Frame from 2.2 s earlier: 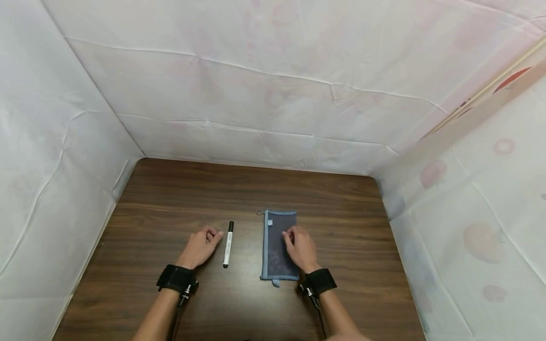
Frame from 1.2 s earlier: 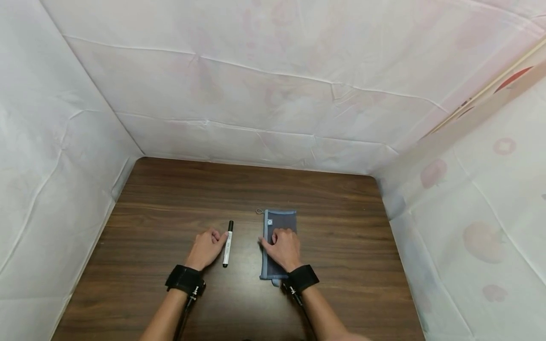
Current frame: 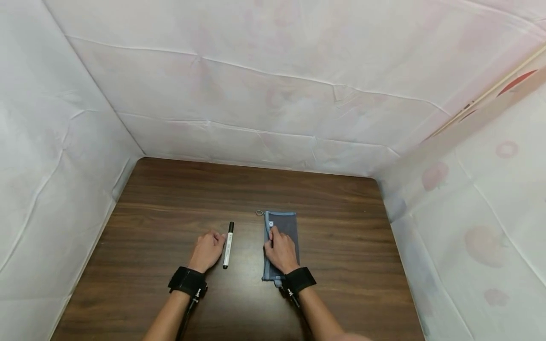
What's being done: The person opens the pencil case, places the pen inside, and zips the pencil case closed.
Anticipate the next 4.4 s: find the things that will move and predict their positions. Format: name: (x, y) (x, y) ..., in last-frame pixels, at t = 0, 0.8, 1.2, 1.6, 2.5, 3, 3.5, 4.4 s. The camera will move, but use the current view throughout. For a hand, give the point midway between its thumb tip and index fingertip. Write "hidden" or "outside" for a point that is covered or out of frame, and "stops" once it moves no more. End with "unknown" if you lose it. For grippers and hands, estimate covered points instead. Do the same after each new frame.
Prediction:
blue mesh pencil case: (281, 246) (279, 246) (277, 246) (277, 246) (269, 250) (267, 252) (264, 253) (256, 255)
white marker pen with black cap: (228, 245) (227, 244) (227, 245) (227, 243) (240, 244) (248, 249) (253, 251) hidden
left hand: (219, 240) (226, 243) (224, 244) (225, 241) (239, 242) (247, 246) (249, 249) (245, 255)
right hand: (269, 243) (268, 242) (267, 242) (266, 242) (260, 246) (258, 246) (254, 246) (249, 248)

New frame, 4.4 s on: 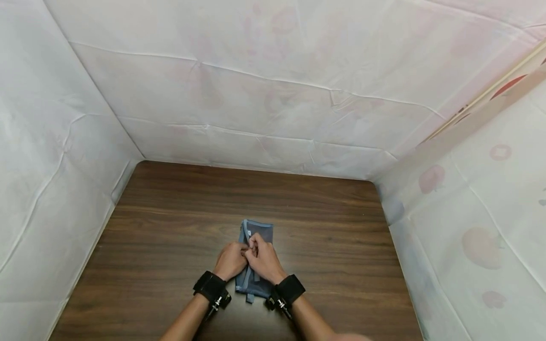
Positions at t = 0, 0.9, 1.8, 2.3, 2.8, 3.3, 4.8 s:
left hand: (244, 259) (244, 257) (241, 228) (241, 230) (243, 231) (244, 231) (243, 256)
right hand: (248, 252) (247, 254) (248, 255) (246, 250) (248, 224) (246, 225) (249, 220)

